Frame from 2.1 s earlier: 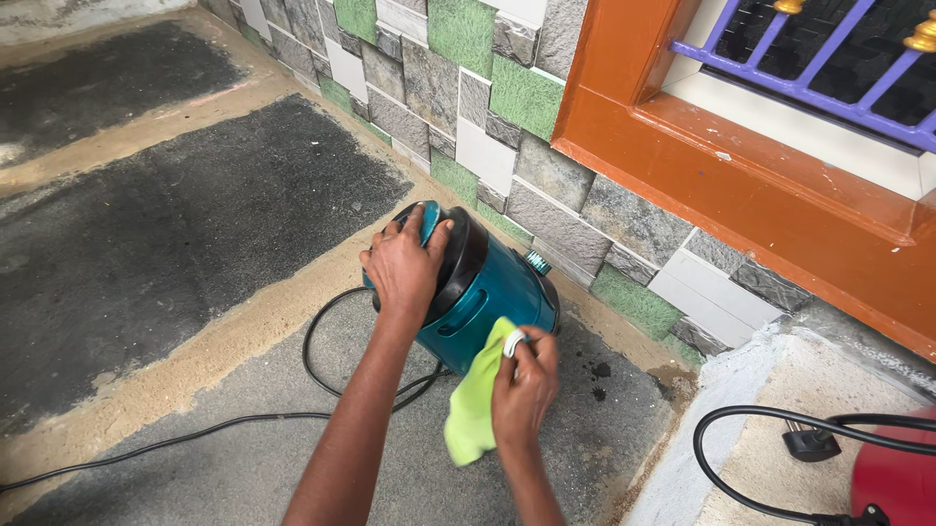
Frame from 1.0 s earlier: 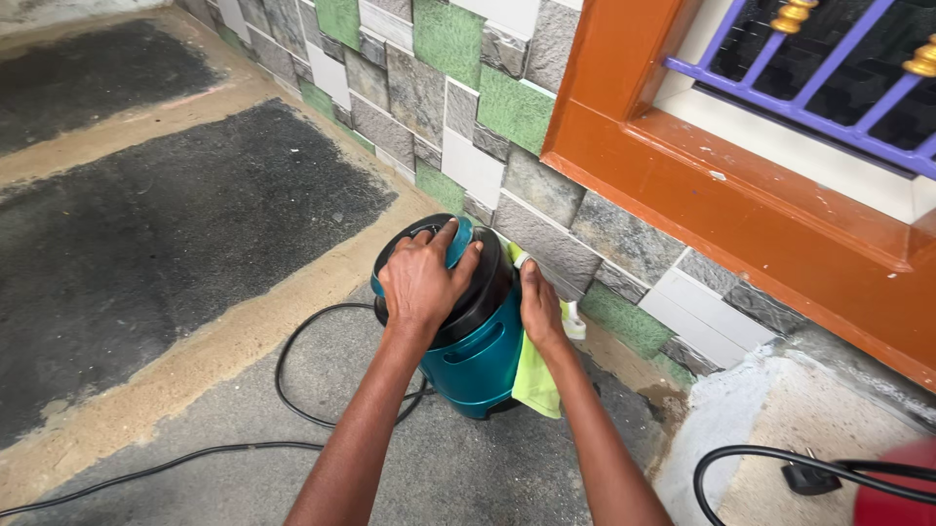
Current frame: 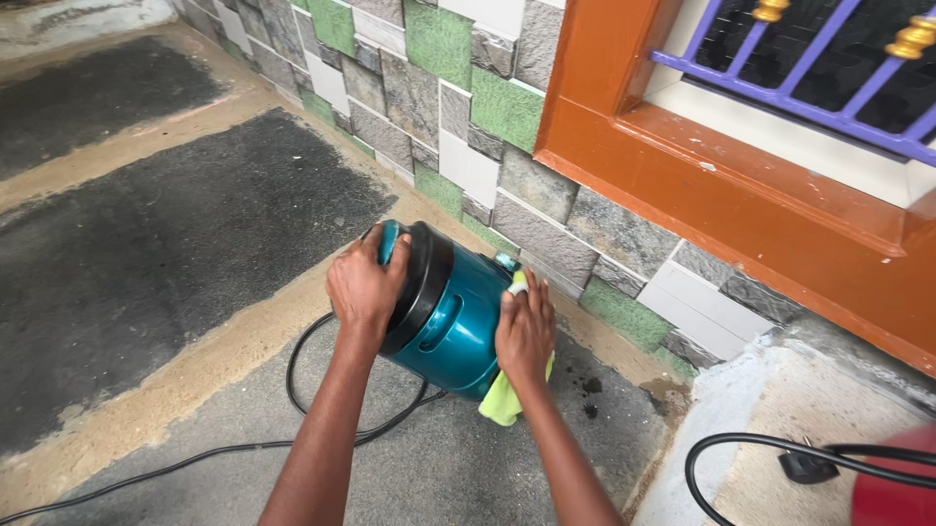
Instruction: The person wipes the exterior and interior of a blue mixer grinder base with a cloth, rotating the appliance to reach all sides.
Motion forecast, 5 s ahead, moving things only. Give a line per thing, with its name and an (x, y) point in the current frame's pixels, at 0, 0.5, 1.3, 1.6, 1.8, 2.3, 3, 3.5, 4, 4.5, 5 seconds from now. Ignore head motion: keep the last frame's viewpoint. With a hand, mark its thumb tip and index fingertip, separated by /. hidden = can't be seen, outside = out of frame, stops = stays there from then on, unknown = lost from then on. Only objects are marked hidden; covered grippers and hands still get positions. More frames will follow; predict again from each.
blue mixer grinder base: (439, 310) (432, 307) (423, 313) (448, 317) (462, 307) (476, 345) (509, 335) (519, 358) (537, 377) (521, 390) (521, 390)
lime green cloth: (512, 371) (515, 363) (492, 328) (508, 338) (522, 328) (525, 348) (563, 368) (555, 392) (526, 425) (568, 483) (533, 498)
left hand: (403, 239)/(376, 227) (378, 232)/(354, 232) (416, 246)/(393, 222) (449, 239)/(427, 220) (448, 240)/(429, 225) (469, 286)/(481, 260) (513, 263)/(519, 250) (556, 279)/(568, 256) (499, 323)/(507, 310) (547, 499)/(529, 456) (489, 457)/(485, 444)
right hand: (509, 298)/(513, 290) (474, 347)/(507, 313) (472, 236)/(464, 214) (466, 285)/(473, 268) (458, 346)/(470, 331) (510, 244)/(503, 238) (504, 331)/(551, 299) (612, 302)/(602, 293) (530, 406)/(541, 377) (560, 431)/(579, 424) (559, 455)/(567, 428)

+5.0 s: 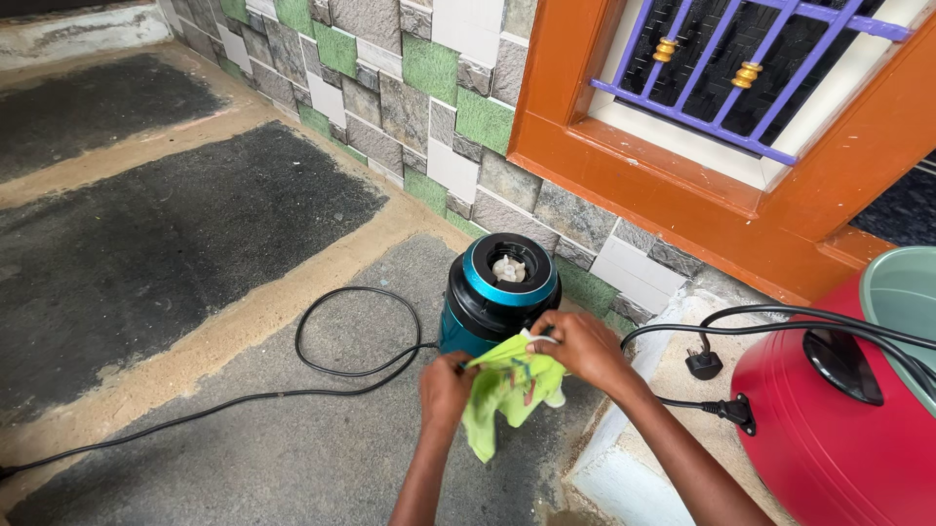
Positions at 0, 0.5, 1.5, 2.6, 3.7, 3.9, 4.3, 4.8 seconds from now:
blue mixer grinder base: (499, 304) (489, 295) (503, 282) (495, 310) (505, 312) (503, 311) (525, 340) (541, 365)
lime green cloth: (510, 389) (461, 348) (473, 324) (433, 293) (443, 284) (449, 275) (470, 326) (484, 360)
left hand: (477, 369)/(474, 361) (534, 351)/(506, 320) (550, 311)/(489, 288) (464, 260)/(459, 252) (475, 264)/(461, 253) (480, 267)/(463, 255) (518, 349)/(490, 296) (513, 424)/(510, 341)
right hand: (528, 349)/(533, 335) (496, 260)/(506, 236) (482, 245)/(487, 228) (487, 253)/(488, 236) (517, 254)/(533, 239) (520, 261)/(536, 238) (553, 322)/(569, 284) (577, 371)/(592, 328)

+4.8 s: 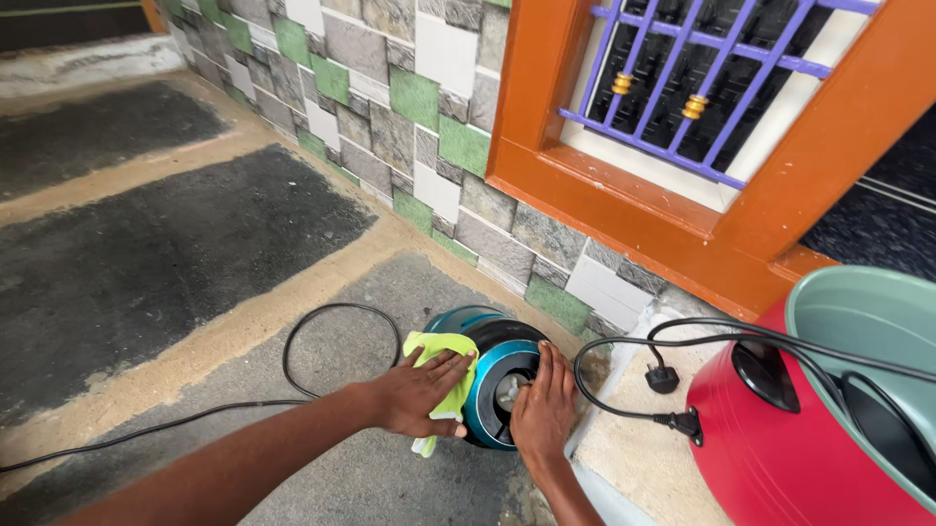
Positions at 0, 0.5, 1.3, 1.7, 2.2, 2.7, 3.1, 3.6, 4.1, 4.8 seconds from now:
blue mixer grinder base: (494, 377) (486, 389) (488, 379) (485, 381) (488, 387) (486, 386) (479, 379) (477, 361) (481, 357) (466, 325)
lime green cloth: (440, 371) (440, 346) (441, 339) (446, 335) (453, 345) (464, 336) (455, 321) (430, 370) (418, 332) (430, 335)
left hand: (464, 433)/(467, 353) (493, 376)/(500, 331) (455, 355)/(467, 333) (494, 320)/(505, 300) (483, 331)/(507, 313) (514, 331)/(518, 315) (534, 326)/(534, 313) (443, 350)/(441, 331) (471, 301)/(473, 287) (476, 363)/(458, 319)
right hand: (531, 383)/(545, 342) (532, 389)/(536, 344) (527, 376)/(532, 339) (529, 372)/(529, 336) (534, 384)/(535, 344) (534, 381)/(534, 344) (523, 369)/(528, 331) (516, 348)/(532, 319) (511, 338)/(520, 308) (494, 305)/(499, 272)

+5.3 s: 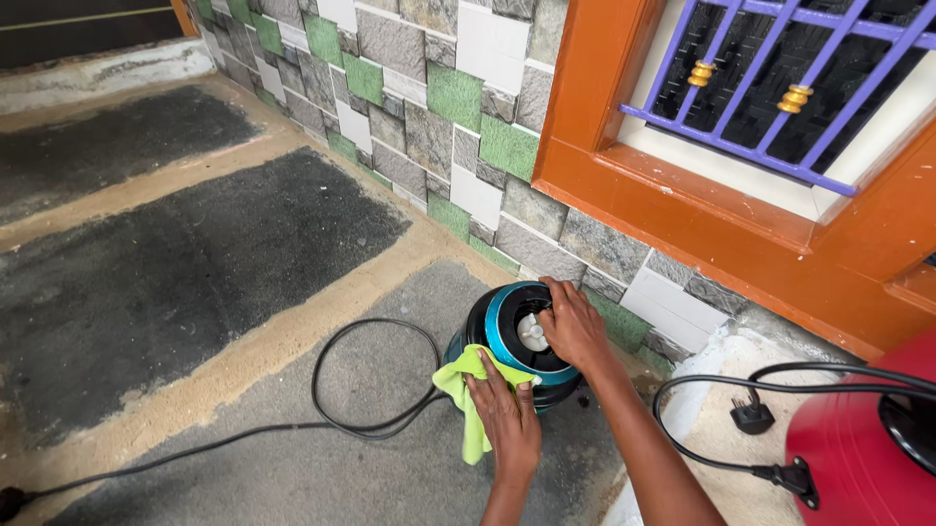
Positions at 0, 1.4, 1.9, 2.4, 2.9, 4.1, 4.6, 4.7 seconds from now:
blue mixer grinder base: (515, 345) (537, 324) (541, 323) (553, 324) (554, 325) (555, 323) (542, 326) (535, 326)
lime green cloth: (474, 392) (491, 376) (477, 342) (488, 312) (485, 326) (483, 326) (471, 345) (472, 365)
left hand: (525, 379)/(482, 355) (557, 386)/(518, 357) (522, 339)/(497, 308) (519, 286)/(523, 266) (513, 324)/(503, 295) (510, 287)/(510, 293) (493, 358)/(477, 333) (495, 374)/(473, 349)
right hand: (547, 314)/(546, 279) (549, 266)/(566, 257) (541, 262)/(559, 255) (572, 256)/(592, 255) (587, 257)/(597, 258) (589, 258)/(601, 260) (574, 259)/(589, 261) (565, 258)/(584, 259)

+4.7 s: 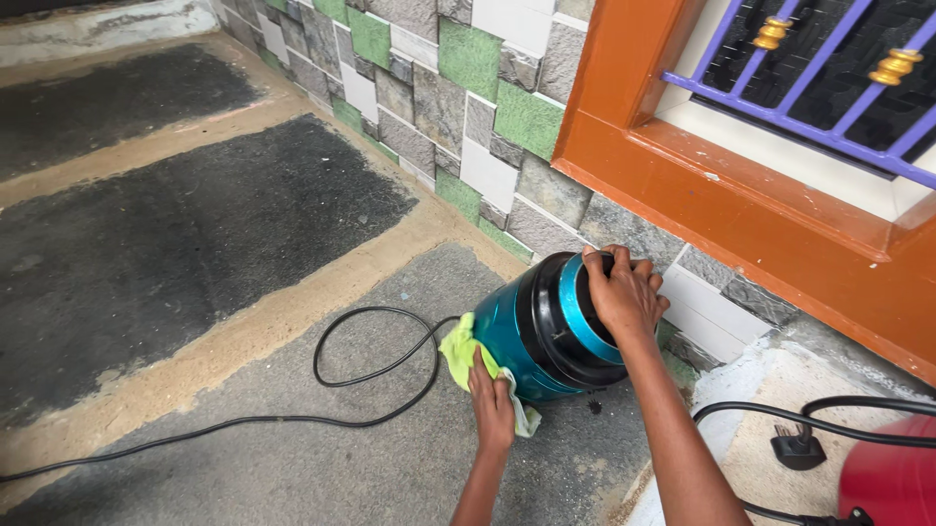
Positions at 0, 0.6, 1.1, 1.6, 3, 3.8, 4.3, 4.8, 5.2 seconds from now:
blue mixer grinder base: (547, 326) (542, 334) (554, 347) (588, 356) (545, 382) (549, 393) (559, 402) stops
lime green cloth: (474, 362) (482, 392) (462, 381) (488, 364) (465, 409) (454, 407) (455, 409) (456, 362) (453, 356)
left hand: (499, 375)/(477, 345) (474, 343)/(459, 333) (496, 374)/(483, 348) (546, 351)/(529, 318) (466, 364)/(452, 341) (464, 387)/(459, 355) (478, 382)/(469, 352) (510, 302)/(523, 321) (533, 296)/(546, 322)
right hand: (588, 250)/(608, 251) (557, 269)/(586, 258) (606, 294)/(620, 275) (665, 314)/(661, 295) (613, 369)/(620, 333) (621, 374)/(623, 337) (627, 393)/(620, 343) stops

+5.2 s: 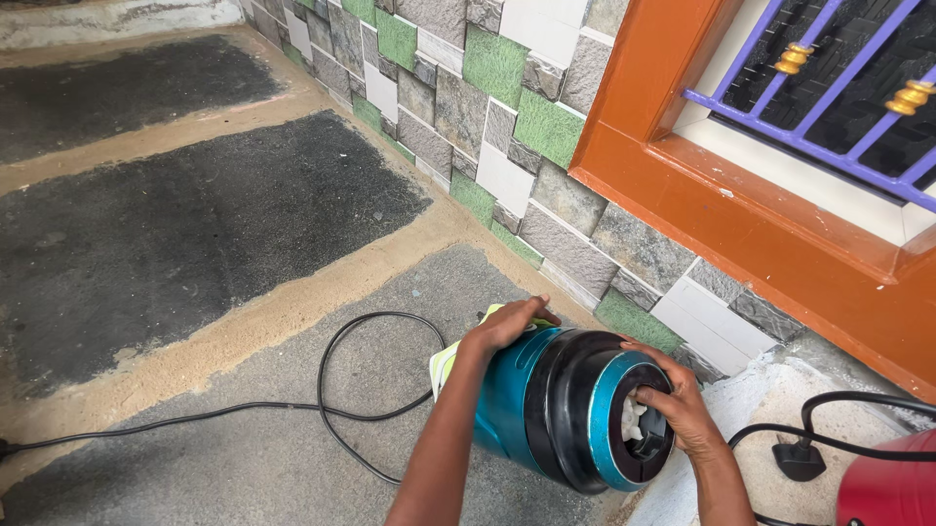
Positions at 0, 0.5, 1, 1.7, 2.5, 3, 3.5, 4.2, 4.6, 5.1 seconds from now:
lime green cloth: (465, 351) (486, 347) (470, 389) (459, 425) (483, 348) (484, 343) (486, 374) (486, 392) (487, 389) (474, 384)
left hand: (546, 296)/(556, 323) (532, 309)/(562, 323) (508, 400)/(519, 360) (466, 378)/(459, 353) (497, 333)/(521, 304) (543, 364)/(553, 314) (514, 380)/(528, 337) (485, 346)/(496, 337) (467, 388)/(471, 343) (484, 373)/(469, 351)

